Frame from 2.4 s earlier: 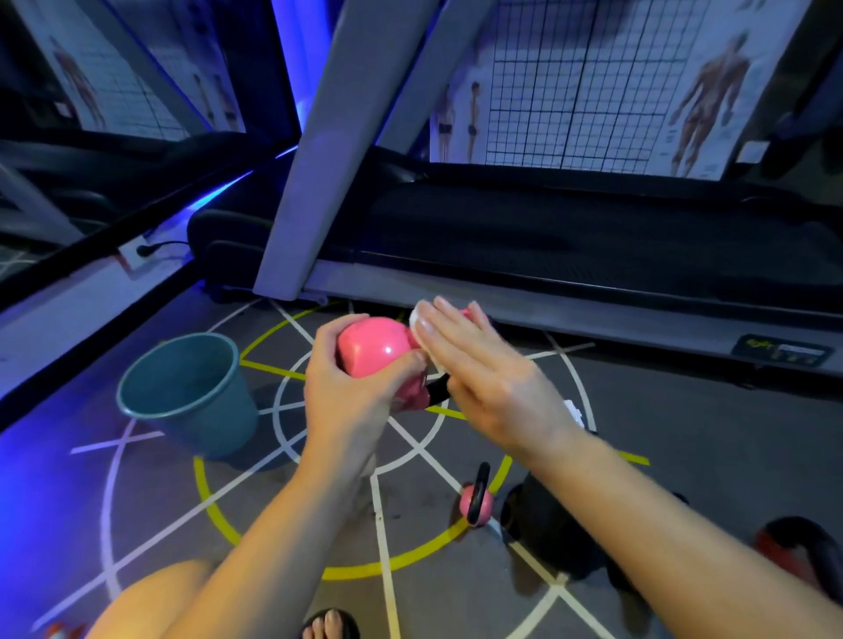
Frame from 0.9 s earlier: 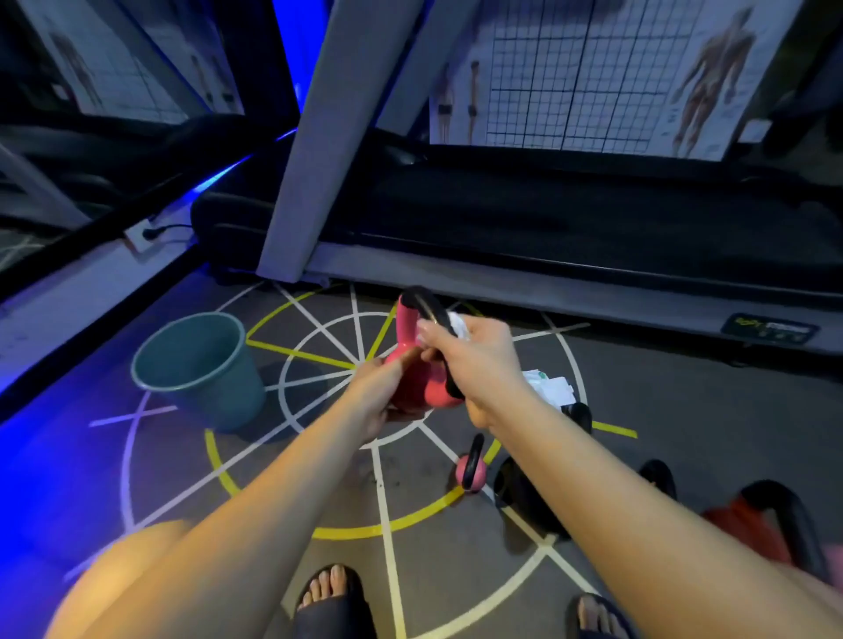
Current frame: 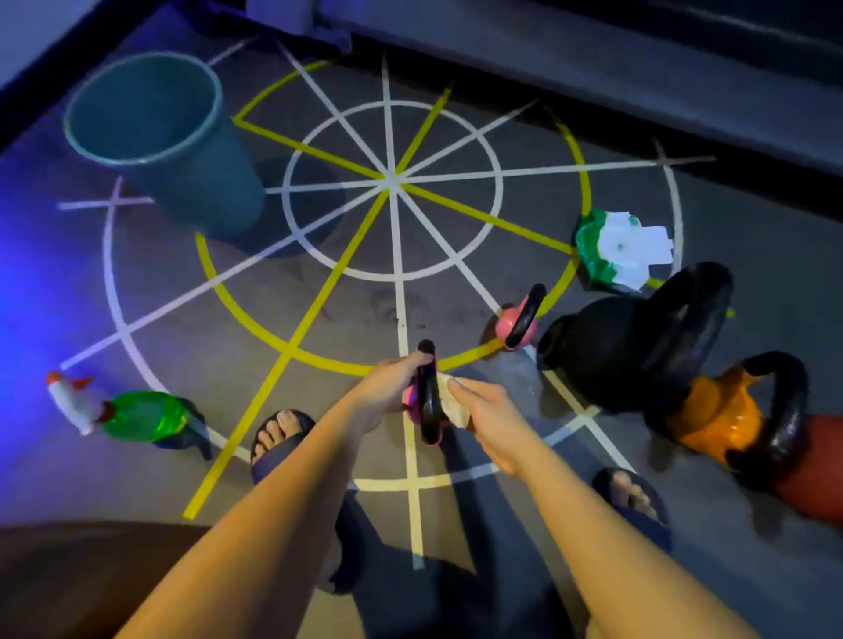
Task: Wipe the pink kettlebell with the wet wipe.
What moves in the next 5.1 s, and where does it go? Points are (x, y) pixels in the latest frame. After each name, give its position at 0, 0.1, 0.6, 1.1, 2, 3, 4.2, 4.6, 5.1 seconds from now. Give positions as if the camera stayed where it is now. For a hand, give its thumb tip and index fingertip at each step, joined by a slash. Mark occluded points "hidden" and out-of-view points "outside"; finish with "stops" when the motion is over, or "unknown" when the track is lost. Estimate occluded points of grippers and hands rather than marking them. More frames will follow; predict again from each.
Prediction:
pink kettlebell with black handle: (424, 395) (427, 405) (443, 407) (436, 410) (441, 413) (443, 412) (444, 389) (453, 373) (442, 394)
white wet wipe: (453, 401) (462, 399) (453, 446) (432, 447) (433, 453) (436, 452) (447, 401) stops
left hand: (431, 359)/(436, 372) (430, 370)/(436, 381) (450, 348)/(443, 364) (444, 348)/(448, 353) (449, 352)/(453, 359) (451, 351)/(454, 359) (391, 370)/(402, 374) (416, 363)/(422, 361) (408, 379)/(406, 365)
right hand: (447, 384)/(431, 385) (457, 390)/(443, 384) (451, 440)/(441, 443) (437, 456)/(416, 430) (429, 450)/(421, 456) (443, 445)/(432, 445) (458, 408)/(458, 393) (455, 412)/(469, 406) (456, 416)/(482, 419)

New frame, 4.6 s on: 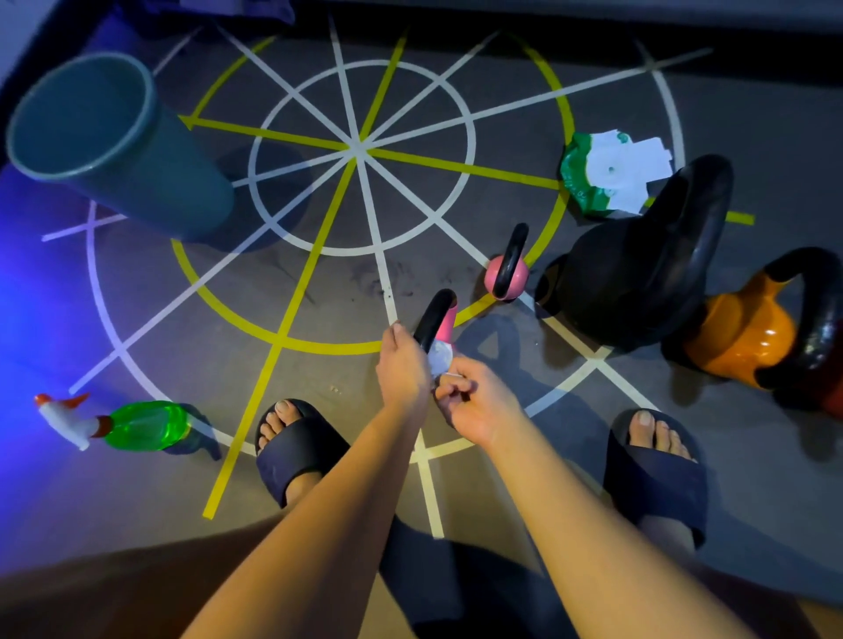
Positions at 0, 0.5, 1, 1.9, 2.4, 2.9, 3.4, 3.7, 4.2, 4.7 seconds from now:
pink kettlebell with black handle: (437, 332) (427, 356) (430, 361) (433, 389) (428, 394) stops
white wet wipe: (440, 357) (436, 358) (443, 357) (506, 333) (437, 406) (468, 392) (461, 390) (464, 395) (456, 393) (452, 398)
left hand: (397, 329)/(407, 327) (390, 347)/(389, 333) (396, 343)/(401, 327) (423, 350)/(426, 334) (428, 360)/(436, 326) (415, 351)/(426, 328) stops
right hand: (445, 372)/(456, 363) (446, 376)/(471, 374) (460, 365)/(478, 356) (525, 343)/(511, 332) (455, 369)/(455, 394) (479, 394)/(449, 386) (482, 423)/(457, 399) (474, 420)/(461, 389) (443, 397)/(443, 385) (449, 415)/(451, 385)

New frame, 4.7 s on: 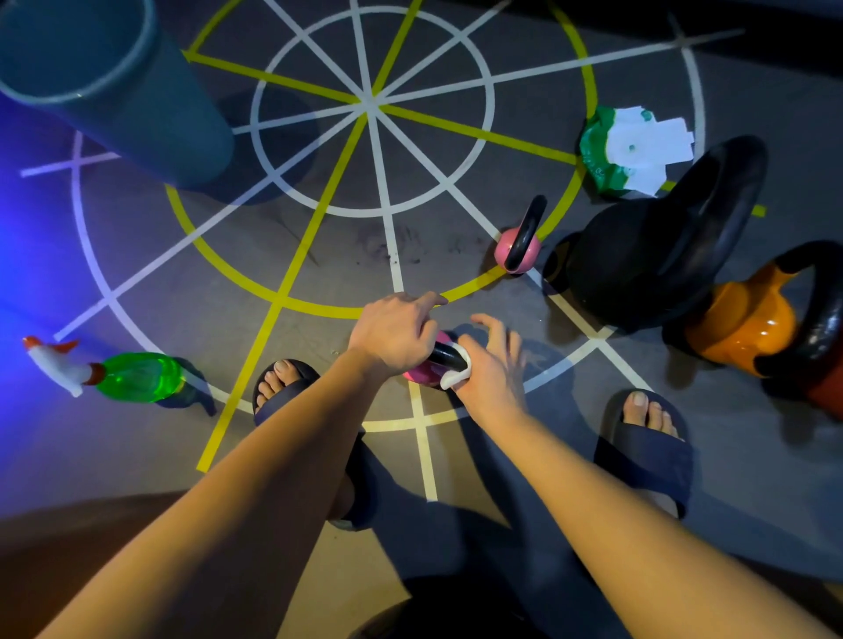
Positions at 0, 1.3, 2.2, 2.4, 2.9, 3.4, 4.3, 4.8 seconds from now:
pink kettlebell with black handle: (433, 361) (409, 356) (464, 344) (459, 343) (441, 340) (450, 344) (392, 358) (428, 354)
white wet wipe: (457, 368) (417, 353) (495, 332) (493, 329) (451, 327) (465, 339) (382, 346) (387, 351)
left hand: (428, 318)/(441, 297) (383, 298)/(383, 268) (443, 340)/(437, 327) (438, 339)/(430, 327) (426, 336)/(418, 326) (432, 339)/(420, 331) (379, 360)/(360, 308) (388, 360)/(385, 335)
right hand: (453, 384)/(457, 355) (417, 373)/(421, 346) (489, 354)/(493, 321) (483, 354)/(499, 329) (448, 320)/(446, 308) (470, 344)/(469, 323) (392, 359)/(380, 331) (454, 355)/(445, 321)

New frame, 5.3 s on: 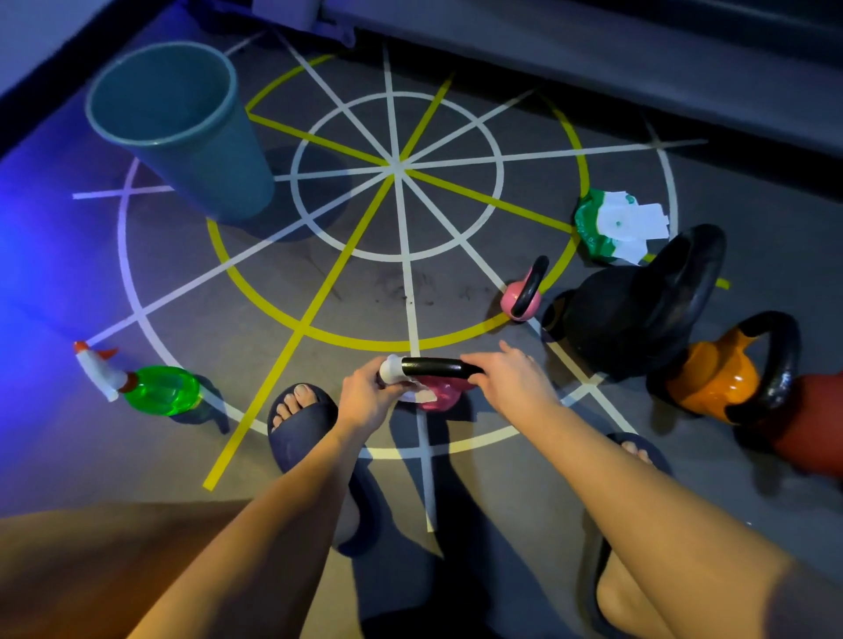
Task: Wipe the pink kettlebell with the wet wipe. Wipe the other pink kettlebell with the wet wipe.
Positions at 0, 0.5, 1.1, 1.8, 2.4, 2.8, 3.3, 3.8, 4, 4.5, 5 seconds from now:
pink kettlebell with black handle: (439, 383) (432, 384) (418, 363) (337, 233) (313, 224) stops
pink kettlebell with black handle: (523, 295) (523, 295) (523, 295) (523, 295) (523, 295) (523, 295) (523, 295) (523, 295) (523, 295) (532, 294) (565, 164)
white wet wipe: (395, 373) (385, 348) (320, 264) (247, 168) (265, 148) (376, 150) (562, 221) (596, 264) (642, 240) (628, 243) (701, 113)
left hand: (413, 390)/(409, 370) (362, 361)/(369, 358) (305, 264)/(312, 263) (230, 163)/(248, 174) (250, 152)/(250, 144) (357, 161)/(355, 130) (561, 201)/(553, 225) (532, 254)/(537, 278) (538, 278)/(525, 295) (559, 285)/(543, 293) (592, 65)/(590, 103)
right hand: (472, 372)/(459, 349) (450, 389)/(448, 359) (401, 341)/(422, 353) (314, 182)/(336, 194) (284, 184)/(307, 195) (418, 125)/(416, 155) (575, 203)/(568, 204) (614, 255)/(622, 272) (651, 239)/(657, 247) (634, 239)/(647, 243) (703, 79)/(714, 111)

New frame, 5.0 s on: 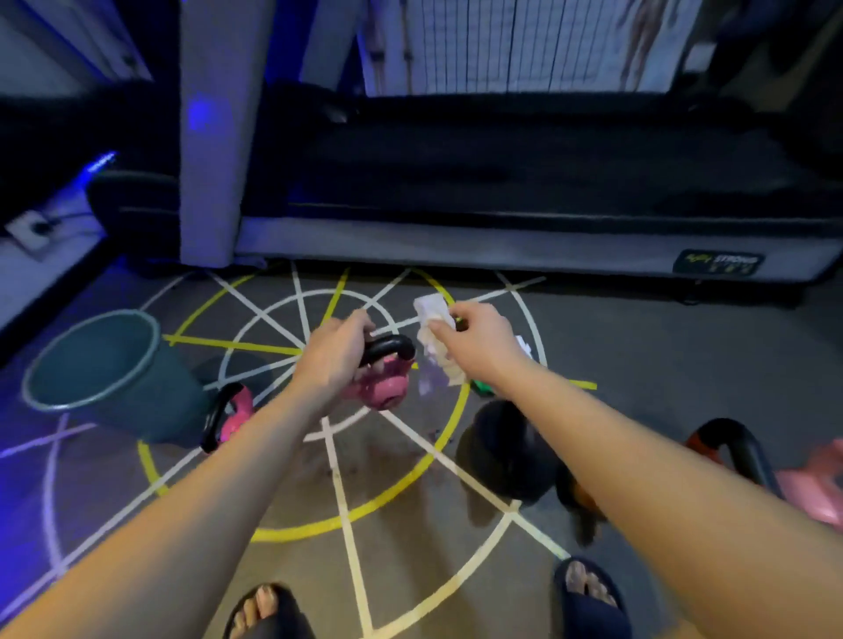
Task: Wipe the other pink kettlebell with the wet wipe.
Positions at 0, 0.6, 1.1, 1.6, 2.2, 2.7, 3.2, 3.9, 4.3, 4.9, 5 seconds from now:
pink kettlebell with black handle: (381, 373) (327, 383) (317, 283) (242, 296) (274, 272) (265, 300) (295, 290) (294, 271) stops
white wet wipe: (439, 337) (372, 342) (345, 293) (271, 281) (320, 249) (306, 276) (300, 229) (338, 257) (338, 229) (328, 218) (332, 250)
left hand: (367, 324)/(376, 341) (264, 268)/(272, 304) (267, 268)/(353, 279) (153, 255)/(222, 265) (241, 229)/(258, 239) (268, 277)/(252, 260) (295, 271)/(280, 253) (297, 254)/(272, 237) (293, 252)/(275, 238) (291, 252)/(269, 239) (292, 250)/(268, 238)
right hand: (433, 319)/(443, 337) (345, 368)/(333, 351) (302, 251)/(317, 248) (314, 287)/(296, 236) (324, 275)/(336, 225) (309, 307)/(316, 235) (311, 273)/(317, 184) (338, 286)/(333, 232) (346, 248)/(342, 183) (349, 256)/(347, 172) (344, 275)/(341, 195)

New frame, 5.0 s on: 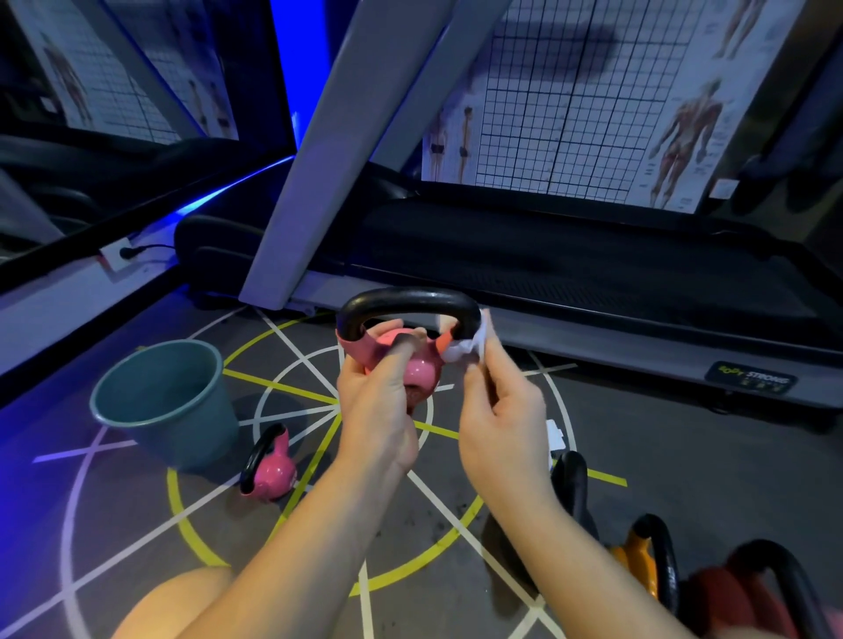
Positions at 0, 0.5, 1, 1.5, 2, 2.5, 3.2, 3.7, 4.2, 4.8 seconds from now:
pink kettlebell with black handle: (407, 347) (409, 351) (412, 350) (412, 349) (410, 357) (418, 368) (414, 389) (424, 396) (439, 404) (409, 346)
white wet wipe: (468, 343) (464, 345) (474, 332) (467, 342) (460, 344) (467, 362) (434, 356) (444, 371) (450, 379) (526, 337)
left hand: (424, 334)/(405, 321) (421, 343)/(404, 320) (425, 353)/(419, 333) (419, 353)/(410, 338) (424, 368)/(417, 349) (431, 377)/(422, 358) (441, 388)/(413, 342) (438, 403)/(408, 333) (444, 409)/(416, 341) (434, 348)/(398, 317)
right hand: (473, 364)/(484, 302) (475, 371)/(481, 309) (486, 370)/(494, 305) (490, 373)/(482, 306) (481, 373)/(469, 312) (495, 378)/(475, 324) (465, 388)/(435, 342) (471, 386)/(439, 362) (470, 364)/(448, 366) (539, 321)/(505, 330)

